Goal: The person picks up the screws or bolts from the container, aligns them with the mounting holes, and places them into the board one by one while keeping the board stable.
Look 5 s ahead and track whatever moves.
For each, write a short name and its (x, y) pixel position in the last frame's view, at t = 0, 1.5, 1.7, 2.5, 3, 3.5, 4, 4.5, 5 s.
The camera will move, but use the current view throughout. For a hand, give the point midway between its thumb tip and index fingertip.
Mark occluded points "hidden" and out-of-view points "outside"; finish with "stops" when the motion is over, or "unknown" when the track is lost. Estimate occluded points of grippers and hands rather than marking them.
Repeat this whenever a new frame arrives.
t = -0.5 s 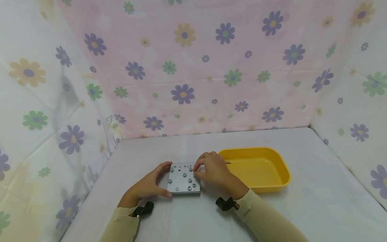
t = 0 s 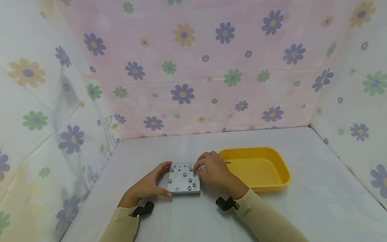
right hand: (193, 172) (192, 173) (193, 171) (206, 162) (214, 161) (220, 160) (229, 158) (227, 163) (221, 167)

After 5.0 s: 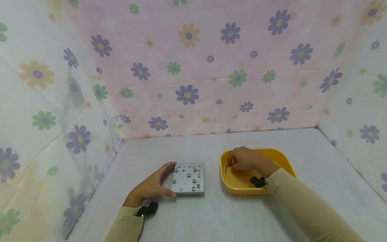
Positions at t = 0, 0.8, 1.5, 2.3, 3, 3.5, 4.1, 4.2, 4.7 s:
right hand: (225, 168) (223, 169) (221, 170) (224, 170) (225, 175) (223, 174) (223, 176) (223, 176) (222, 171)

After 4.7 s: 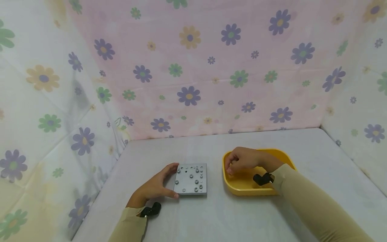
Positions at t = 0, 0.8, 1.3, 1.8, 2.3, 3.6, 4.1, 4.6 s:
thin silver screw: (230, 175) (222, 157) (212, 151) (203, 157) (193, 160) (186, 167) stops
right hand: (224, 172) (216, 154) (208, 148) (199, 154) (189, 156) (182, 163) stops

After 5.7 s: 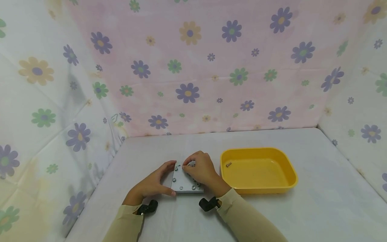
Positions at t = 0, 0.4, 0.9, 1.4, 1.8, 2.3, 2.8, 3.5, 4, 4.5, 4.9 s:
right hand: (179, 167) (179, 169) (180, 169) (182, 166) (182, 165) (178, 164) (181, 166) (196, 163) (207, 161) (216, 158) (223, 156)

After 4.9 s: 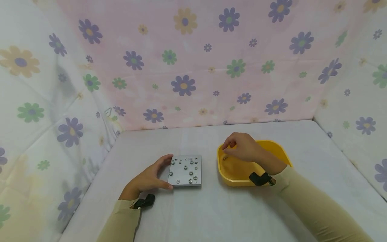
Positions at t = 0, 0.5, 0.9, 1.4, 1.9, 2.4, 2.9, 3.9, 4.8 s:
short silver bolt: (225, 158) (225, 158) (225, 158) (225, 158) (225, 158) (225, 161) (224, 162) (222, 154) (209, 148)
right hand: (220, 151) (225, 154) (224, 154) (223, 157) (221, 161) (221, 163) (220, 162) (218, 155) (205, 148)

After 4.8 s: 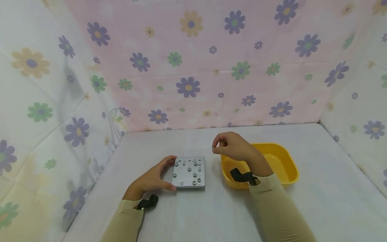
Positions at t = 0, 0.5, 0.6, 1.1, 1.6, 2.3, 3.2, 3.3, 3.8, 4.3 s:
short silver bolt: (213, 149) (200, 153) (199, 153) (197, 156) (196, 160) (197, 159) (199, 159) (199, 159) stops
right hand: (209, 150) (197, 153) (196, 154) (194, 155) (192, 159) (193, 158) (195, 158) (196, 158) (197, 159) (198, 161)

